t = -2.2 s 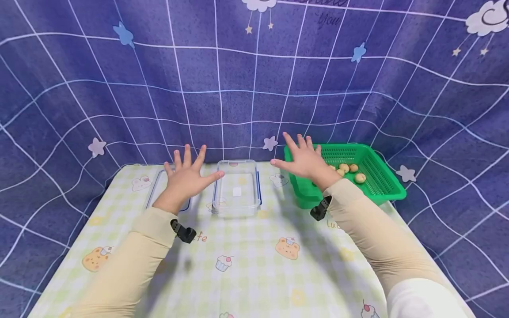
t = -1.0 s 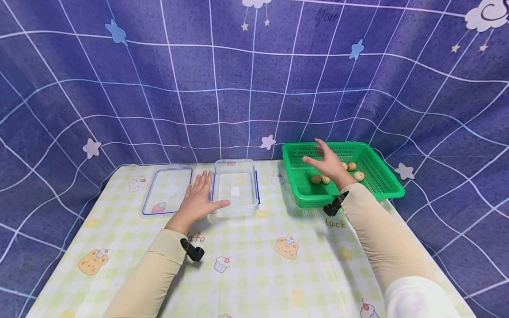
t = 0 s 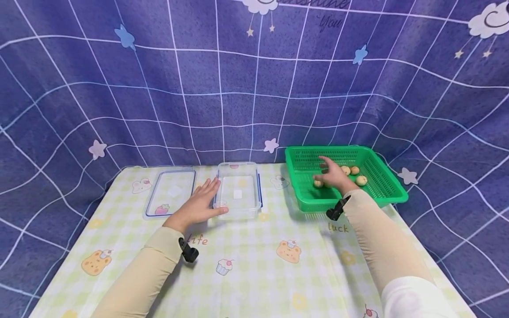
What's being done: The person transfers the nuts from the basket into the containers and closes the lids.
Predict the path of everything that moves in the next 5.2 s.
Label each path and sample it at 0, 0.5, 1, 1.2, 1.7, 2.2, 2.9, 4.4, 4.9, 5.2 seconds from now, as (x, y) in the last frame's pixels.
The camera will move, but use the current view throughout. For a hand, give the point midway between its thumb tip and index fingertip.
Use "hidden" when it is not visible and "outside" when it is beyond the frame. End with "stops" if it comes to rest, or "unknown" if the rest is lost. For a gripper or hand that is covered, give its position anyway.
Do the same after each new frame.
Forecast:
round tan nut: (317, 183) (317, 183) (317, 183) (317, 183) (316, 179) (315, 174) (312, 163) (279, 153) (265, 156) (256, 159)
right hand: (310, 166) (310, 171) (310, 175) (310, 176) (310, 173) (308, 171) (307, 160) (274, 148) (260, 152) (251, 154)

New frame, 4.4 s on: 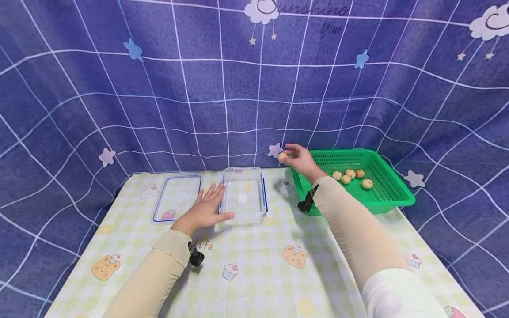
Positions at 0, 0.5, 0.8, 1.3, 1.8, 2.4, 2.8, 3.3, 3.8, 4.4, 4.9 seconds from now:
round tan nut: (282, 157) (268, 160) (260, 163) (248, 168) (237, 174) (234, 178) (233, 179) (235, 191) stops
right hand: (278, 152) (264, 156) (255, 159) (243, 163) (233, 170) (229, 173) (228, 173) (231, 168) (258, 149) (297, 144) (324, 149)

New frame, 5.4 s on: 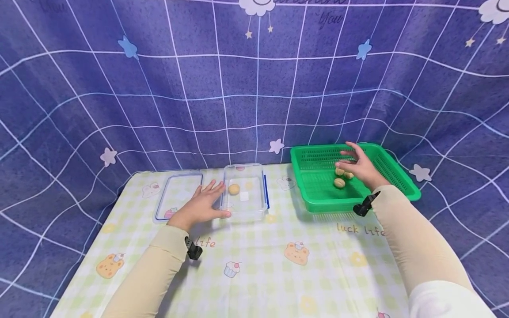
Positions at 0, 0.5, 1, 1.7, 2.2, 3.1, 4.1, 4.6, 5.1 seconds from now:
round tan nut: (340, 183) (340, 183) (340, 183) (339, 183) (339, 183) (337, 181) (335, 169) (328, 163) (318, 158)
right hand: (336, 152) (337, 159) (335, 165) (332, 173) (335, 178) (331, 178) (328, 167) (321, 162) (311, 156)

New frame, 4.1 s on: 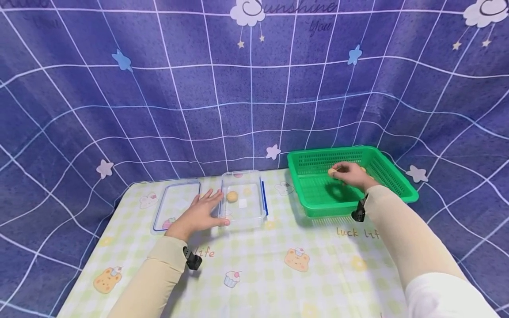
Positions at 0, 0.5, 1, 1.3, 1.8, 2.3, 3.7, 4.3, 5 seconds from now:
round tan nut: (332, 172) (324, 167) (314, 162) (303, 159) (290, 156) (278, 155) (242, 170) (235, 174) (232, 176)
right hand: (325, 171) (317, 166) (307, 161) (297, 158) (284, 156) (271, 156) (236, 170) (229, 174) (227, 175)

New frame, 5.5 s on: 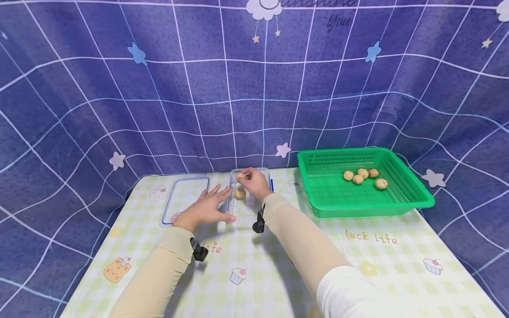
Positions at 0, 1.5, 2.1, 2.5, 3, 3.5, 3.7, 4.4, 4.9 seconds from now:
right hand: (234, 176) (292, 139) (332, 138) (354, 143) (373, 149) (378, 158) (378, 160) (372, 171) (369, 183)

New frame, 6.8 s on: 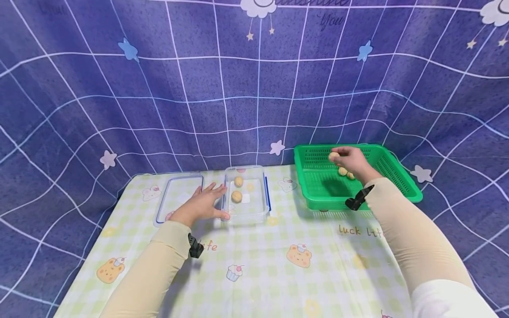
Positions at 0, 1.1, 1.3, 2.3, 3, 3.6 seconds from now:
round tan nut: (334, 157) (294, 154) (283, 155) (257, 166) (243, 174) (236, 183)
right hand: (325, 154) (285, 151) (275, 152) (248, 165) (235, 172) (233, 175)

